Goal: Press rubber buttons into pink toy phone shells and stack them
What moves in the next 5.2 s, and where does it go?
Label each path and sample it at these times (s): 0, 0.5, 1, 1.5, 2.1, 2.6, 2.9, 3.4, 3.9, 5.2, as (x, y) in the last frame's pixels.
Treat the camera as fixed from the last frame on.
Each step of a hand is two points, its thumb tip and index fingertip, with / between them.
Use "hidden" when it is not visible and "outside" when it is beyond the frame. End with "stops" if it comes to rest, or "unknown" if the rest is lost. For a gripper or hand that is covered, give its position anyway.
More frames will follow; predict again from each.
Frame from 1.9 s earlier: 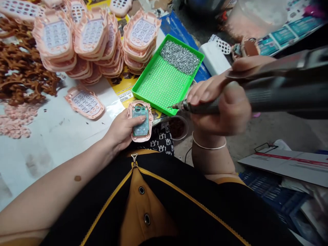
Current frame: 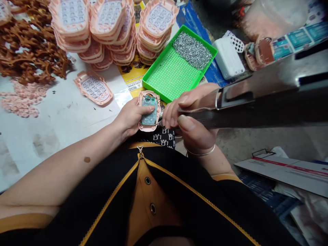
grey electric screwdriver: (256, 103) (271, 104) (230, 96) (205, 91) stops
pink phone shell with circuit board: (149, 111) (148, 113) (50, 132) (1, 149) (6, 164) (41, 158) (49, 158) (49, 159) (51, 160) (54, 162)
brown antler piece: hidden hidden hidden hidden (24, 130) (31, 117) (31, 121) (45, 123) (41, 134) (43, 136)
left hand: (157, 111)/(154, 101) (157, 113)/(156, 105) (51, 127)/(64, 116) outside/(15, 130) outside/(30, 145) (44, 153)/(62, 135) (54, 154)/(67, 139) (54, 155)/(67, 142) (58, 157)/(69, 146) (62, 160)/(72, 151)
right hand: (179, 120)/(176, 100) (223, 114)/(240, 81) unknown

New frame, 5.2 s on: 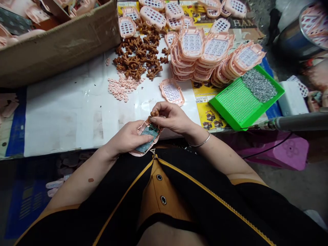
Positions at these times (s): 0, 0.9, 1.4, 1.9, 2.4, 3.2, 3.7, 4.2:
pink phone shell with circuit board: (146, 138) (137, 116) (138, 113) (139, 113) (135, 109) (139, 114) (156, 107) (158, 106)
pink phone shell with white keypad: (172, 92) (165, 96) (158, 113) (157, 125) (163, 124) (161, 111) (156, 110) (162, 109)
brown antler piece: (153, 116) (135, 93) (139, 87) (152, 89) (146, 80) (141, 84) (165, 82) (166, 86)
left hand: (157, 138)/(155, 134) (142, 112)/(143, 105) (145, 110)/(144, 104) (148, 111)/(150, 108) (141, 106)/(146, 99) (143, 98)/(143, 97) (174, 100)/(163, 92) (179, 103)/(167, 91)
right hand: (149, 121)/(154, 116) (163, 106)/(172, 87) (159, 125)/(158, 99) (161, 111)/(146, 128) (181, 129)/(151, 127) (165, 123)/(154, 108) (153, 123)/(149, 103) (155, 127)/(151, 106)

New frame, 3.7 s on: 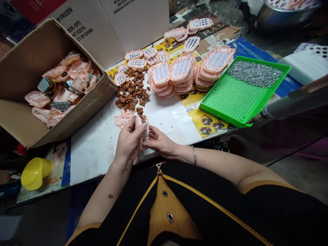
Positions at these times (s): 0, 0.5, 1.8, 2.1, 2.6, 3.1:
pink phone shell with circuit board: (139, 132) (144, 130) (137, 136) (137, 140) (167, 136) (183, 124)
pink phone shell with white keypad: (146, 132) (149, 130) (137, 141) (138, 145) (168, 140) (186, 125)
brown antler piece: (140, 113) (146, 113) (118, 120) (123, 124) (176, 121) (198, 115)
left hand: (149, 124)/(145, 118) (155, 124)/(149, 116) (128, 131)/(132, 122) (143, 141)/(140, 129) (177, 146)/(168, 133) (184, 132)/(182, 123)
right hand: (141, 145)/(141, 127) (144, 147)/(144, 129) (141, 153)/(143, 148) (146, 149)/(147, 134) (176, 132)/(175, 126) (196, 125)/(195, 107)

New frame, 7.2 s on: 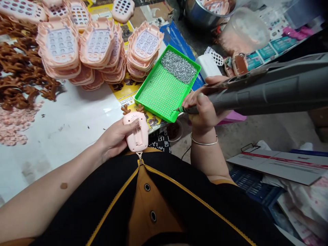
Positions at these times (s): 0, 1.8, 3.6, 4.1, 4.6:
grey electric screwdriver: (264, 92) (270, 92) hidden (271, 100) (271, 105)
pink phone shell with circuit board: (136, 132) (133, 132) (128, 122) stops
pink phone shell with white keypad: (136, 133) (133, 134) (128, 124) stops
brown antler piece: (132, 109) (125, 110) (113, 105) stops
left hand: (142, 123)/(143, 118) (138, 127)/(138, 119) (128, 114)/(128, 107) (128, 114)/(127, 105) (128, 113)/(126, 104)
right hand: (197, 98)/(194, 83) (199, 94)/(199, 82) (156, 135)/(158, 114) (200, 99)/(201, 91) (202, 101)/(203, 89)

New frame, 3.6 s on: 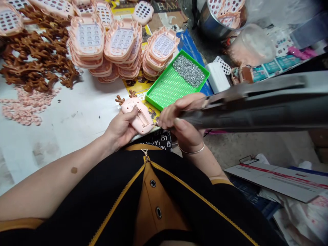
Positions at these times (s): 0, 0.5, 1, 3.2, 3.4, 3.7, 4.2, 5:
grey electric screwdriver: (254, 109) (279, 96) (279, 99) (197, 103) stops
pink phone shell with circuit board: (137, 115) (137, 115) (137, 115) (91, 122) (98, 136) (55, 163) outside hidden
pink phone shell with white keypad: (137, 117) (137, 116) (137, 116) (95, 123) (97, 140) (56, 166) (1, 184) hidden
brown antler piece: (126, 97) (126, 96) (126, 96) hidden (57, 106) (23, 159) outside hidden
left hand: (139, 107)/(139, 101) (139, 107)/(138, 99) (140, 106)/(138, 98) (84, 103)/(103, 114) (74, 130)/(100, 121) (69, 167)/(76, 146) outside outside
right hand: (173, 122)/(175, 104) (212, 97)/(213, 90) (214, 98)/(216, 88) unknown

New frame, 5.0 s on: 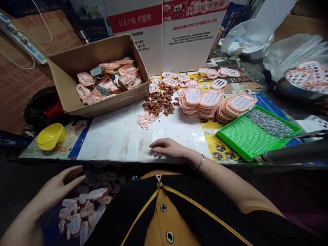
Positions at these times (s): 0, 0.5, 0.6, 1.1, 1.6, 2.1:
pink phone shell with open holes: (154, 88) (154, 88) (154, 88) (153, 88) (154, 98) (158, 108)
bunch of brown antler pieces: (160, 101) (160, 101) (160, 101) (164, 106) (172, 112) (167, 118)
left hand: (87, 177)/(84, 169) (166, 91)/(164, 86) (170, 86)/(168, 83) (172, 92)/(166, 93) (168, 108)/(164, 110) (167, 89)/(162, 85)
right hand: (151, 151)/(148, 148) (153, 139)/(147, 141) (152, 140)/(147, 140) stops

